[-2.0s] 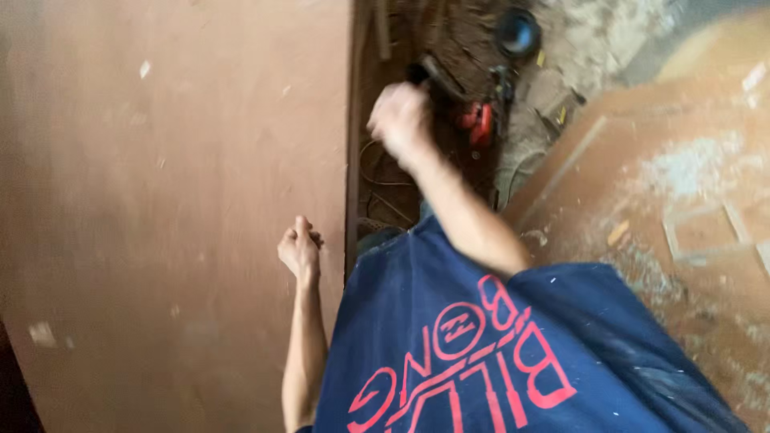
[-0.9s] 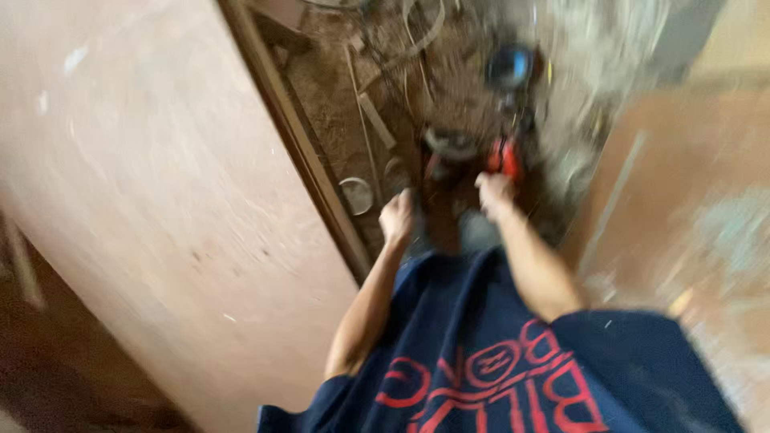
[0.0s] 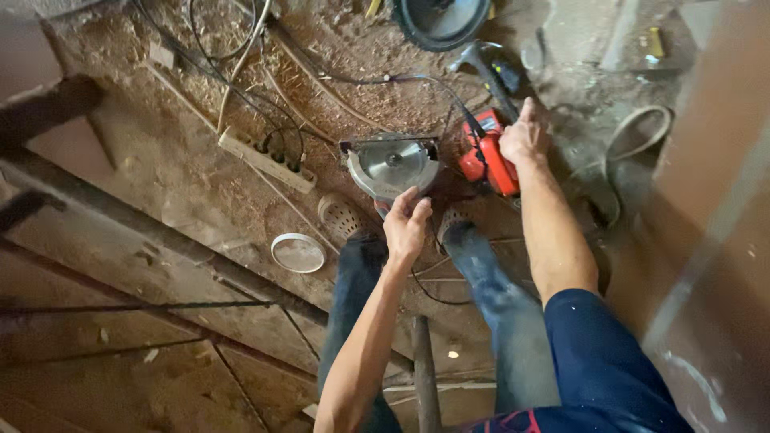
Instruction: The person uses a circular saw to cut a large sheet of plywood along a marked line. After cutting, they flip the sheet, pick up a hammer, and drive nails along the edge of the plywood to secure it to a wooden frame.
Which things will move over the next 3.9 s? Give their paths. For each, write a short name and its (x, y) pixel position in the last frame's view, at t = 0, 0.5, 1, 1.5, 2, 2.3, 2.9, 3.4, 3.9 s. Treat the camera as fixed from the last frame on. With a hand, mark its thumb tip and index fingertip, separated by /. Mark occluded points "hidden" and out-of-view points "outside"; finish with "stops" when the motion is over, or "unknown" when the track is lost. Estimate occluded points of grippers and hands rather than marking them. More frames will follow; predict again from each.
claw hammer with dark handle: (494, 82) (531, 167) (461, 351) outside hidden hidden outside outside outside
left hand: (427, 201)/(417, 189) (395, 251)/(387, 240) outside outside outside outside outside unknown
right hand: (509, 123)/(531, 96) (479, 210)/(492, 202) (406, 369)/(404, 385) outside unknown

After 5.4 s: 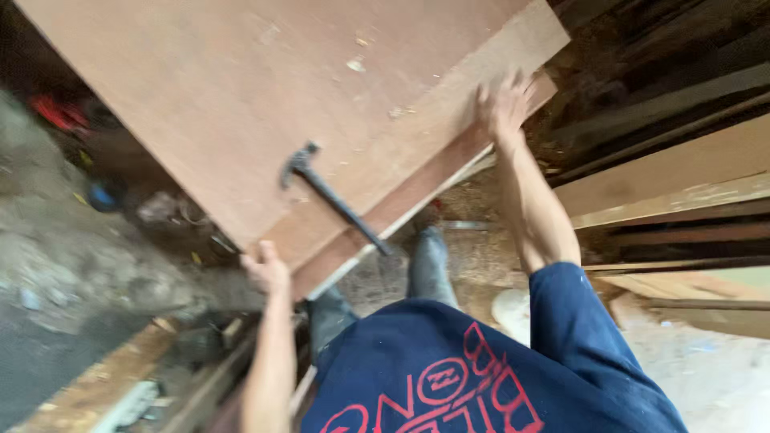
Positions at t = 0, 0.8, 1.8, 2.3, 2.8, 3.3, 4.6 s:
claw hammer with dark handle: (333, 198) (333, 198) (375, 161) (288, 159) (275, 176) (132, 55) outside
large brown plywood sheet: (283, 78) (315, 67) outside stops
left hand: (265, 238)/(239, 251) (233, 258)/(235, 274) (206, 258)/(220, 267) (109, 261)/(132, 273) outside/(12, 147) outside outside
right hand: (479, 88)/(499, 72) (498, 73)/(548, 46) (325, 172)/(342, 167) (210, 152)/(222, 139) (195, 150)/(199, 140) (34, 16)/(43, 20) outside

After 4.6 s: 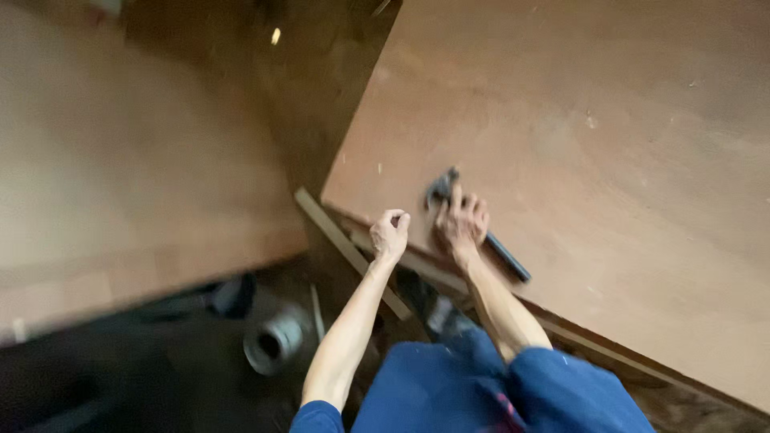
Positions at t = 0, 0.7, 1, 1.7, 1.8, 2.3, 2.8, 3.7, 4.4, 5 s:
claw hammer with dark handle: (475, 227) (471, 225) (465, 228) (452, 257) (452, 257) (452, 257) (452, 257) (452, 257) (452, 257) (456, 281)
large brown plywood sheet: (590, 150) (590, 150) (590, 150) (488, 96) (503, 103) (564, 159) (500, 133) (454, 123) (544, 152) (662, 100)
left hand: (405, 217)/(400, 216) (396, 138)/(391, 133) (391, 139)/(387, 134) (383, 41)/(367, 42) (388, 37)/(378, 47) (383, 84)/(365, 85) (408, 66)/(406, 27) outside (419, 129)/(453, 111) (434, 254)/(441, 244)
right hand: (449, 209)/(460, 188) (438, 198)/(457, 183) (430, 200)/(449, 191) (319, 201)/(322, 207) (322, 201)/(326, 208) (319, 243)/(317, 254) (345, 247)/(343, 269) (357, 238)/(353, 250) (370, 218)/(357, 244) (327, 316)/(329, 328)

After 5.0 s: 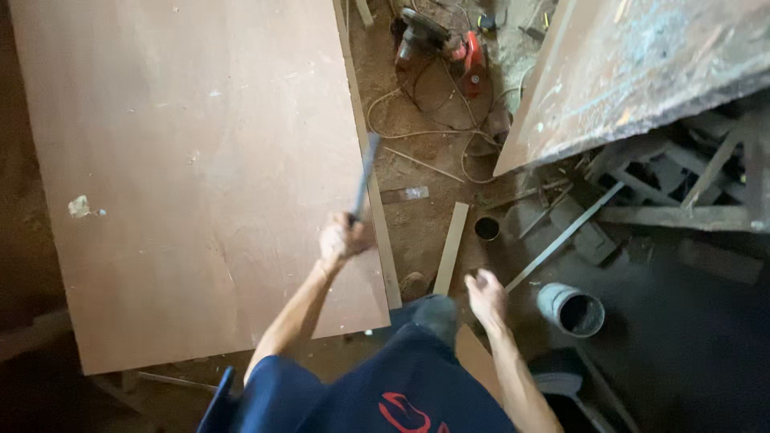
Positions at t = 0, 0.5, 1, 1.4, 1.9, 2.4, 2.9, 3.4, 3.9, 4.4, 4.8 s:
claw hammer with dark handle: (361, 192) (440, 178) (354, 38) (359, 27) outside outside outside outside outside outside outside
left hand: (358, 221)/(349, 220) (389, 158)/(385, 152) (349, 137)/(321, 132) (346, 132)/(317, 128) outside outside outside outside outside outside outside
right hand: (468, 277)/(481, 268) (427, 193)/(426, 185) (353, 64)/(363, 72) (361, 57)/(371, 60) outside outside outside outside outside outside outside

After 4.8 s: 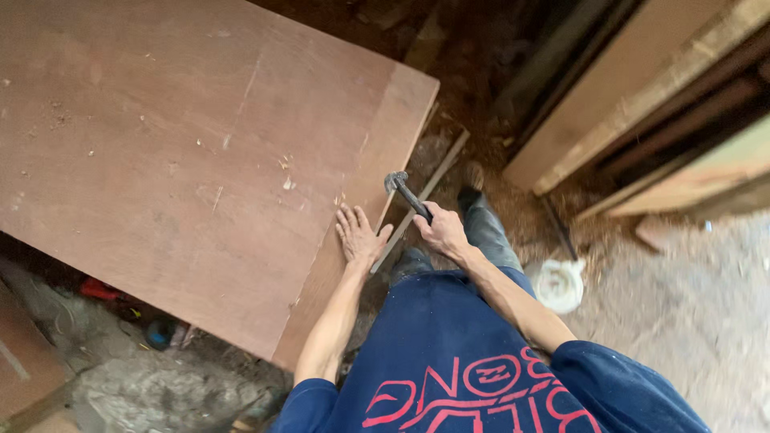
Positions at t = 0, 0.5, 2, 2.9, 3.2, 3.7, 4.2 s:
claw hammer with dark handle: (416, 204) (377, 82) (375, 98) (272, 267) (276, 270) (270, 273) (185, 273)
left hand: (390, 225)/(353, 205) (421, 119)/(385, 106) (425, 134)/(377, 113) (357, 359)/(370, 352) (284, 359)/(299, 359) (227, 360)/(242, 366) (103, 398)/(119, 404)
right hand: (416, 216)/(421, 205) (386, 92)/(379, 81) (406, 85)/(403, 85) (293, 270)/(287, 257) (296, 285)/(286, 264) (281, 279)/(271, 267) (191, 285)/(195, 273)

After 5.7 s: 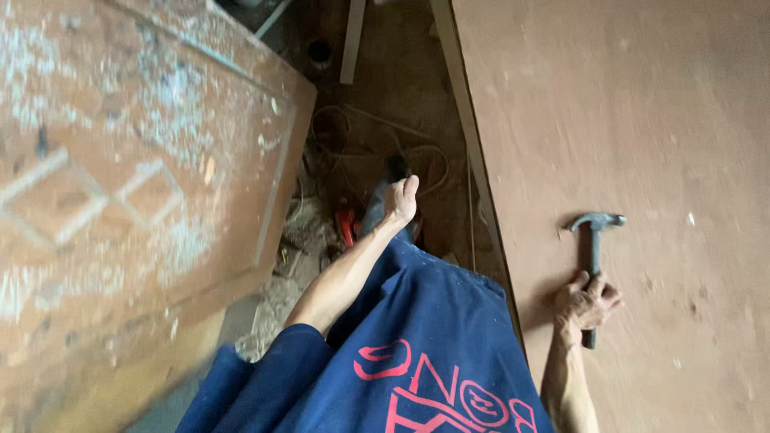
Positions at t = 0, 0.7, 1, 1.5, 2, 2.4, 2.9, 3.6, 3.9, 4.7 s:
claw hammer with dark handle: (593, 272) outside (320, 6) (340, 44) outside outside (487, 205) (449, 380) outside outside
open tin can of nails: (319, 53) (319, 53) (319, 53) (319, 53) (324, 51) outside (489, 75) (519, 353) outside outside
left hand: (415, 176)/(413, 189) (325, 18)/(333, 33) (306, 17)/(308, 32) (298, 2)/(301, 15) outside outside (487, 47)/(474, 49) (534, 368)/(522, 358) outside outside
right hand: (584, 274)/(596, 273) outside (308, 8)/(316, 18) (328, 47)/(336, 53) outside/(317, 6) outside (477, 189)/(466, 201) (447, 369)/(439, 368) (426, 427)/(419, 423) outside

